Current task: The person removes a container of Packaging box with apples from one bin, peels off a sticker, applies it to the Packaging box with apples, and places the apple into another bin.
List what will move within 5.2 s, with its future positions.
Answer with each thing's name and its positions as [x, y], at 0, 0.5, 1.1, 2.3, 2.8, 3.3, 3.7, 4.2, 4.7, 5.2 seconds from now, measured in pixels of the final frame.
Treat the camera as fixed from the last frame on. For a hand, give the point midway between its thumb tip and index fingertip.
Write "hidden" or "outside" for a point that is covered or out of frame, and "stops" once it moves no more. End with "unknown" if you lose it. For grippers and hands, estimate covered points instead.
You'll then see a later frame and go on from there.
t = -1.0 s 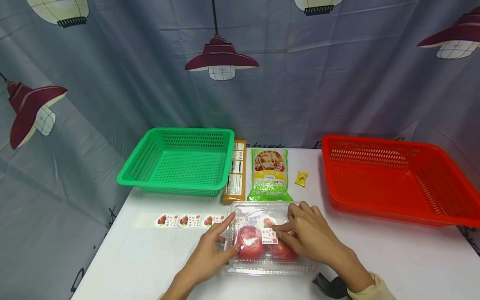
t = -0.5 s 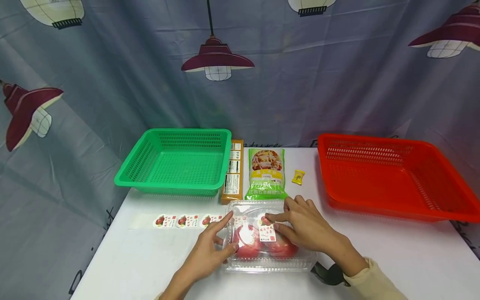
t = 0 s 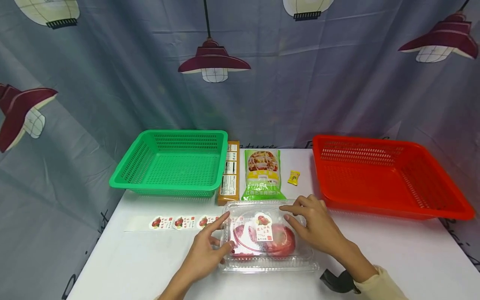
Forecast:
clear plastic box of apples: [268, 236] [267, 235] [269, 228] [297, 203] [319, 190] [340, 180] [349, 174] [359, 173] [371, 173] [377, 172]
left hand: [236, 229] [235, 229] [236, 222] [258, 196] [279, 182] [297, 171] [307, 165] [318, 163] [331, 162] [341, 159]
right hand: [288, 215] [322, 211] [351, 213] [367, 212] unknown

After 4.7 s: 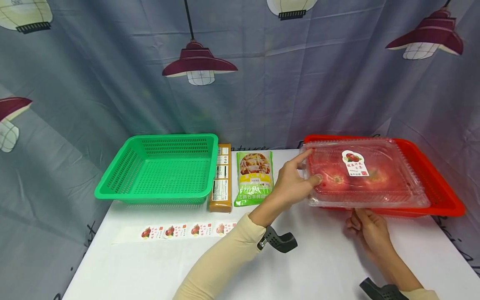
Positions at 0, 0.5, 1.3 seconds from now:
clear plastic box of apples: [362, 173] [369, 173] [374, 171]
left hand: [323, 163] [332, 161] [344, 158]

